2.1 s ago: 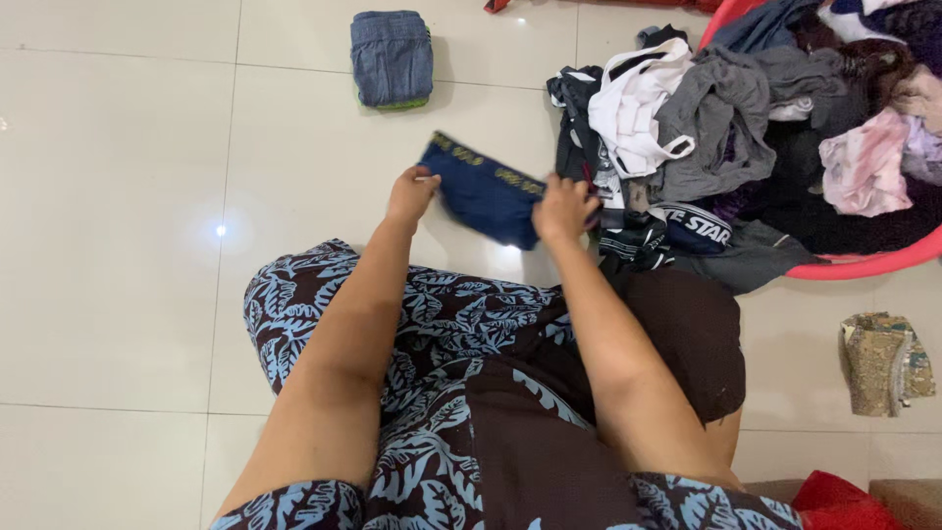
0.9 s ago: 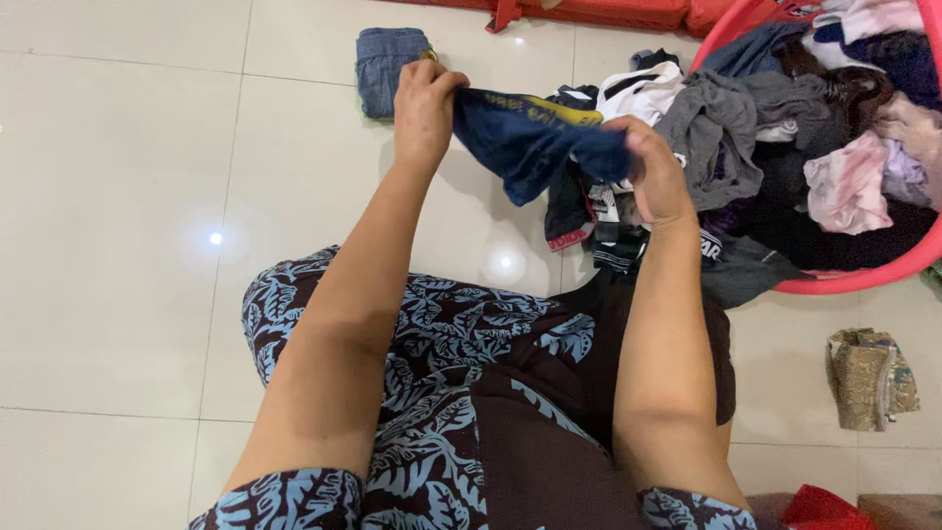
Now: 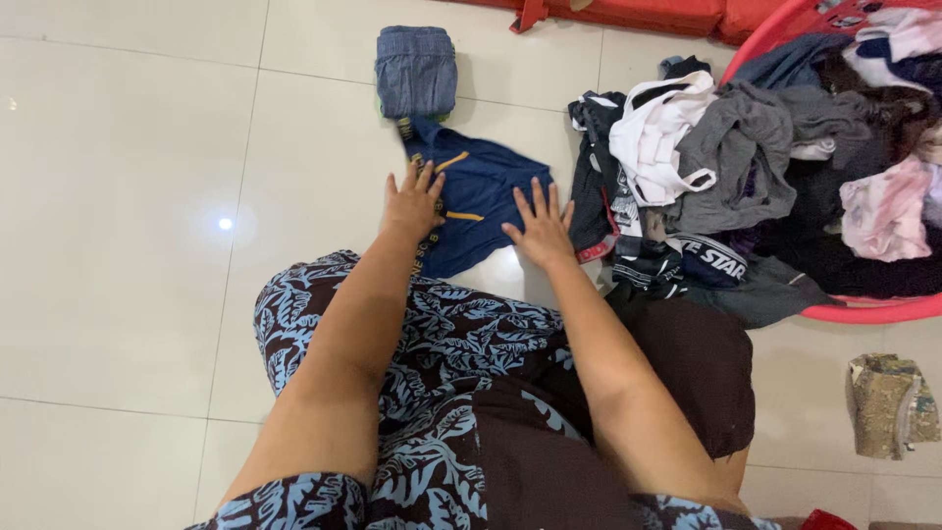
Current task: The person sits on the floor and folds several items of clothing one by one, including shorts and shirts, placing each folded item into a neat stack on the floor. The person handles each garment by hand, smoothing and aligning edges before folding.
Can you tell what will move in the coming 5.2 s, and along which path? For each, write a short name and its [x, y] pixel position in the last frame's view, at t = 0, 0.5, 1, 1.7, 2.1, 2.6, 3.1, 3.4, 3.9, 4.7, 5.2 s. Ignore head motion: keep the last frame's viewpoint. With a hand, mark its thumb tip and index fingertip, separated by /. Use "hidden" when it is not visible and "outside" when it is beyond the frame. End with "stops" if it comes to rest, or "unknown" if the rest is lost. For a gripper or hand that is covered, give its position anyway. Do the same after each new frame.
navy briefs with yellow lettering: [474, 199] [477, 185] [476, 179] [470, 179] [466, 181] [461, 179] [472, 195] [477, 203] [497, 198] [472, 191] [468, 188]
left hand: [442, 225]/[442, 172] [452, 221]/[451, 220] [450, 210]/[426, 185] [427, 182]/[404, 170] [422, 144]/[410, 133] [426, 139]/[425, 133] [411, 187]/[419, 182] [415, 181]/[410, 174] [469, 235]/[468, 189] [516, 234]/[507, 199] [433, 162]/[432, 181]
right hand: [499, 225]/[513, 183] [482, 262]/[479, 251] [493, 189]/[502, 186] [520, 183]/[532, 171] [509, 172]/[512, 153] [512, 172]/[515, 165] [530, 209]/[530, 203] [541, 201]/[540, 193] [568, 191]/[573, 185] [537, 190]/[551, 178] [436, 195]/[442, 172]

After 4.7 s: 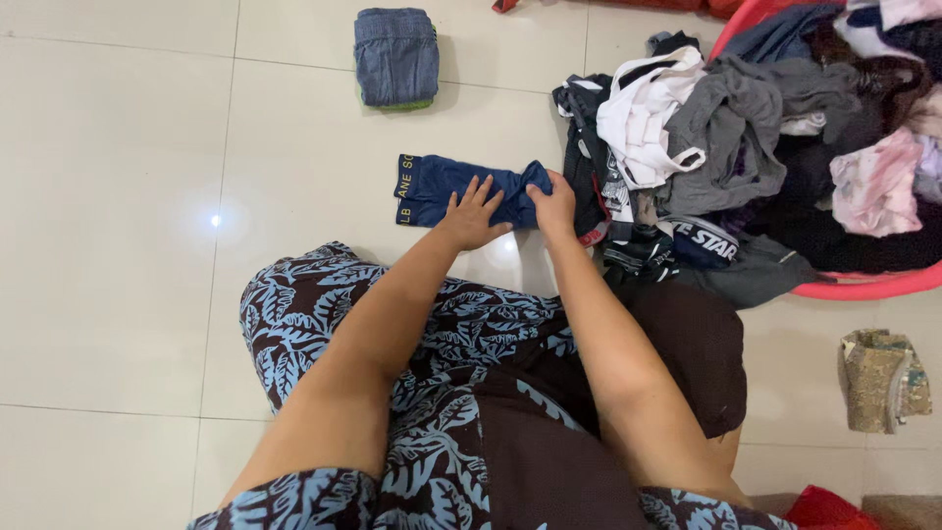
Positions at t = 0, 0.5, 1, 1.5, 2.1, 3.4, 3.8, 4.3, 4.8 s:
navy briefs with yellow lettering: [462, 185] [458, 183] [437, 175] [439, 176] [397, 97] [410, 44] stops
white camisole: [645, 115] [645, 115] [645, 115] [645, 115] [645, 115] [645, 115] [632, 108] [483, 194] [484, 180]
left hand: [509, 228]/[499, 192] [424, 157]/[423, 176] [421, 169]/[413, 171] [426, 155]/[427, 183] [397, 116]/[401, 94] [500, 135]/[475, 84] [531, 135]/[532, 142] [463, 201]/[447, 153] [432, 150]/[428, 145]
right hand: [529, 183]/[543, 170] [427, 190]/[433, 167] [436, 218]/[451, 170] [454, 181]/[464, 167] [447, 123]/[466, 110] [561, 143]/[576, 109] [564, 163]/[583, 129] [495, 199]/[514, 179] [556, 164]/[562, 151]

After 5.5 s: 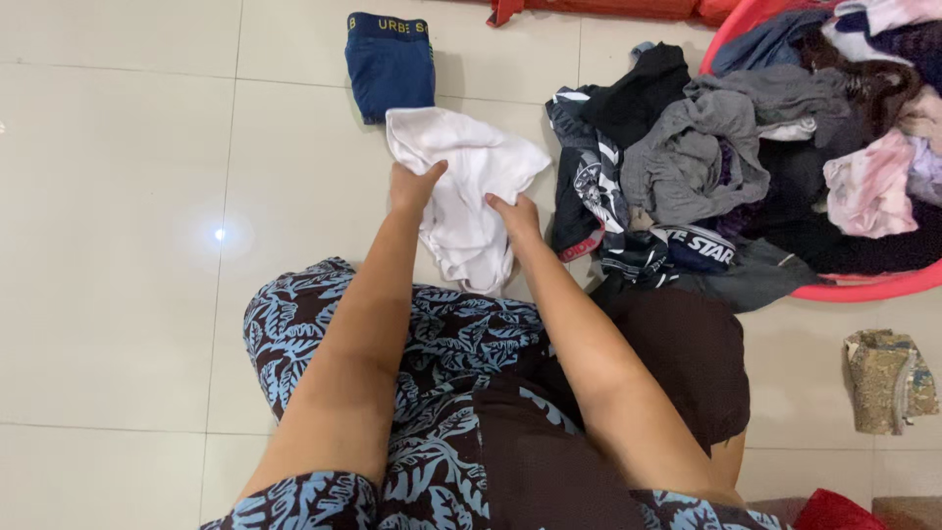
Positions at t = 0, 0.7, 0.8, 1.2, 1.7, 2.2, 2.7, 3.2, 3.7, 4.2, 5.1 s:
white camisole: [467, 184] [504, 78] [509, 107] [491, 181] [494, 192] [494, 161] [478, 213] [463, 172] [461, 175] [479, 173] [475, 165]
left hand: [445, 166]/[399, 162] [432, 98]/[436, 82] [432, 121]/[430, 94] [409, 213]/[420, 205] [405, 116]/[410, 110] [399, 171]/[402, 169] [396, 185]/[397, 167] [405, 161]/[408, 118] [455, 233]/[429, 169] [432, 219]/[453, 184] [436, 224]/[423, 202]
right hand: [486, 198]/[496, 194] [597, 130]/[595, 106] [583, 148]/[585, 124] [533, 230]/[541, 227] [580, 149]/[577, 139] [576, 203]/[569, 189] [554, 202]/[552, 192] [509, 154]/[520, 125] [494, 183]/[517, 146] [531, 170]/[563, 142] [512, 222]/[503, 194]

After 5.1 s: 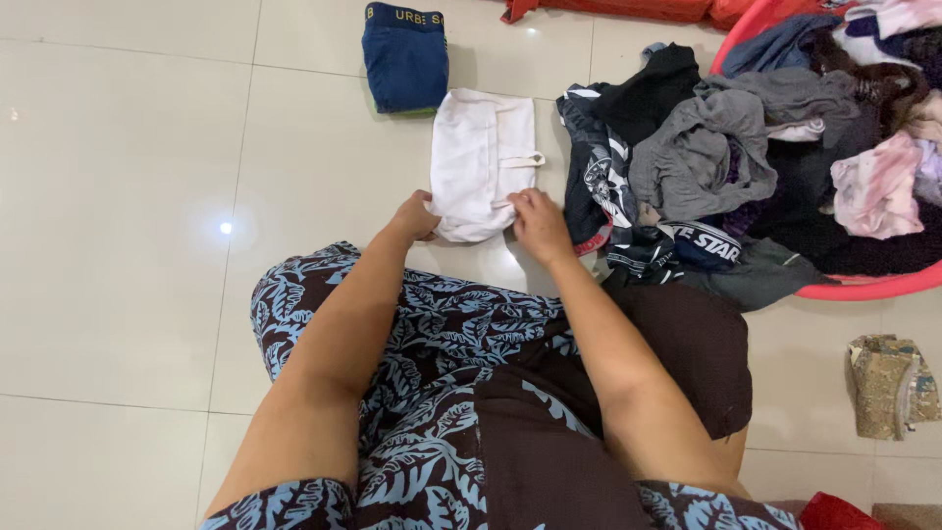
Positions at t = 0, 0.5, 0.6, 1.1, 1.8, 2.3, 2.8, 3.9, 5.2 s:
white camisole: [483, 163] [481, 170] [481, 171] [486, 172] [489, 162] [485, 149] [481, 153] [480, 168] [488, 66]
left hand: [441, 221]/[429, 199] [444, 226]/[429, 201] [444, 226]/[431, 202] [433, 214]/[457, 198] [471, 208]/[458, 186] [446, 183]/[437, 171] [440, 169]/[428, 176] [438, 159]/[415, 144] [490, 123]/[488, 107]
right hand: [519, 222]/[510, 193] [509, 216]/[526, 205] [507, 218]/[532, 201] [544, 226]/[519, 203] [537, 199]/[530, 188] [527, 187]/[538, 166] [473, 227]/[477, 181] [531, 144]/[544, 126] [483, 130]/[490, 107]

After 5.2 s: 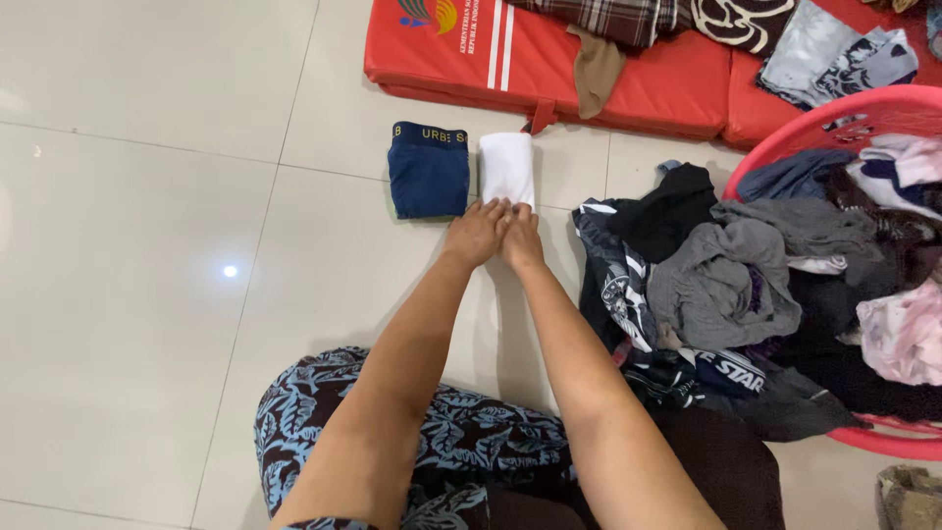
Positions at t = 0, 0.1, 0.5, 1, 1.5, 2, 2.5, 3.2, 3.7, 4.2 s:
white camisole: [506, 169] [507, 168] [523, 193] stops
gray briefs: [723, 286] [723, 286] [723, 286] [764, 306] [635, 337] [557, 369] [563, 369] [570, 352] [553, 322] [548, 336]
left hand: [506, 220]/[504, 202] [508, 222]/[506, 203] [616, 252]/[617, 222] [636, 295]/[662, 256] [567, 277]/[557, 257] [523, 297]/[536, 283] [502, 270]/[505, 253] [559, 276]/[559, 271] [454, 238]/[452, 228] [439, 228]/[434, 220]
right hand: [498, 222]/[505, 201] [505, 221]/[510, 202] [628, 254]/[648, 222] [678, 284]/[689, 274] [586, 286]/[591, 271] [548, 316]/[558, 291] [569, 307]/[582, 299] [553, 285]/[560, 281] [639, 283]/[651, 290] [632, 309]/[623, 303]

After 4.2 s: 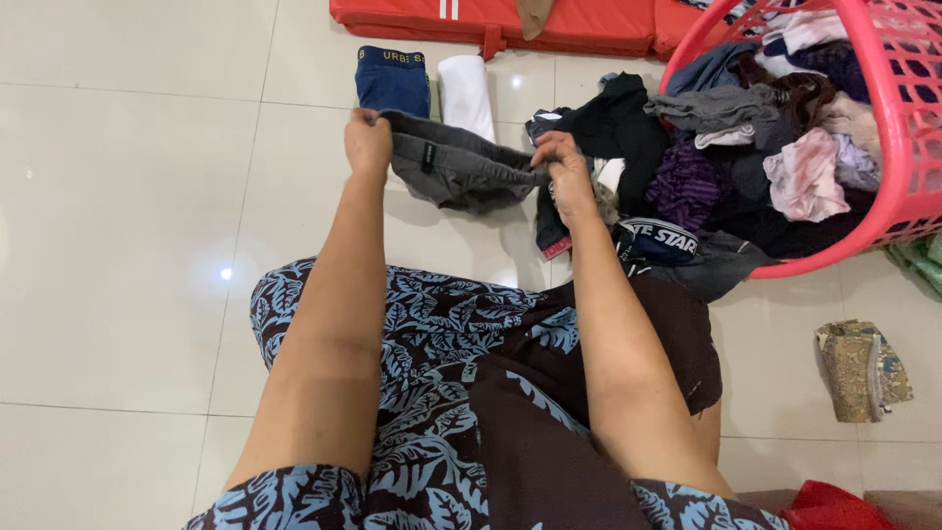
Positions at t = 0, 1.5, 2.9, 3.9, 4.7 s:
gray briefs: [462, 165] [456, 188] [455, 193] [447, 175] [440, 194]
left hand: [378, 120]/[375, 117] [399, 212]/[391, 206] [422, 220]/[414, 173] [425, 191]/[402, 168] [435, 192]/[429, 196]
right hand: [548, 169]/[538, 161] [497, 132]/[499, 103] [497, 200]/[507, 202] [478, 197]/[490, 180] [444, 155]/[447, 148]

